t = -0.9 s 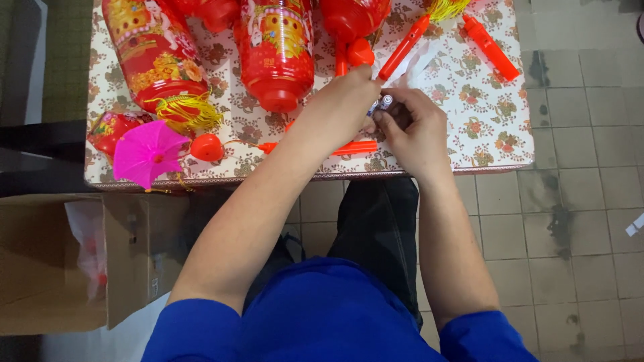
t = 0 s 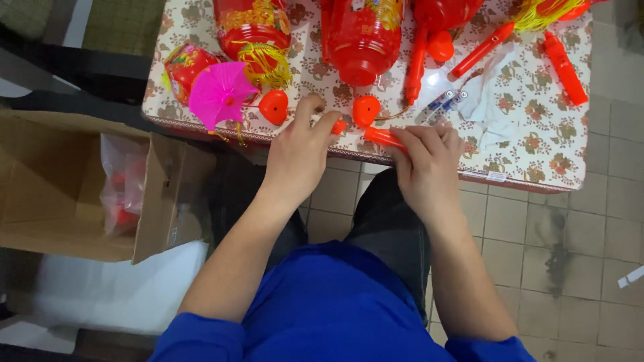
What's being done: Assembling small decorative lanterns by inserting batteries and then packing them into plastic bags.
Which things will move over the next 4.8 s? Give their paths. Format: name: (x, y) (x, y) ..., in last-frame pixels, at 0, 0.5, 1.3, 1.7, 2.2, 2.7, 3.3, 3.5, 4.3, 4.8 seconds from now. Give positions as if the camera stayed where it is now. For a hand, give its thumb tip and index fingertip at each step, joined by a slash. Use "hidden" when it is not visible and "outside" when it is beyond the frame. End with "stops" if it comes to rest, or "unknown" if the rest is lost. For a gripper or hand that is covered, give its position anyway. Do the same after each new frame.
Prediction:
red plastic lantern handle: (374, 135) (342, 167) (328, 173) (327, 176) (325, 181) (323, 181) (325, 181) (327, 183) (320, 184) (323, 175)
left hand: (336, 132)/(336, 117) (315, 159)/(317, 131) (302, 157)/(304, 144) (300, 161)/(310, 144) (299, 164)/(310, 151) (301, 168)/(313, 156) (304, 167)/(316, 158) (306, 166)/(315, 156) (305, 169)/(313, 164) (303, 166)/(310, 157)
right hand: (389, 144)/(395, 130) (338, 176)/(344, 159) (322, 187)/(334, 174) (323, 187)/(331, 178) (318, 197)/(333, 177) (335, 185)/(331, 213) (332, 189)/(327, 195) (314, 197)/(330, 174) (317, 195)/(312, 187) (317, 188)/(309, 182)

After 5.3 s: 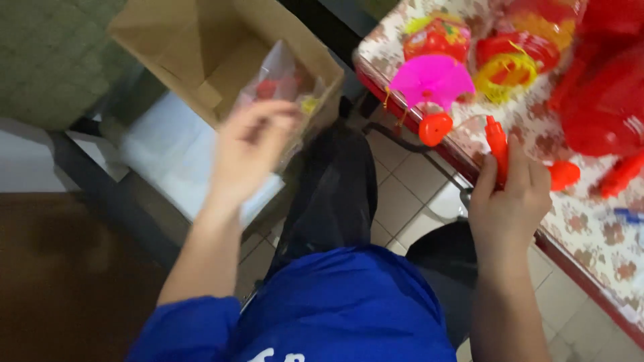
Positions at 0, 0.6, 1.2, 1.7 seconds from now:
red plastic lantern handle: (498, 151) (476, 134) (481, 134) (404, 188)
small red lantern with pink umbrella top: (435, 60) (435, 60) (372, 88) (338, 168)
left hand: (290, 118)/(294, 110) (193, 184)/(192, 176) (358, 136)/(310, 89) (353, 184)/(312, 138)
right hand: (495, 157)/(514, 138) (481, 139)/(482, 119) (480, 134)/(487, 108) (405, 181)/(407, 151)

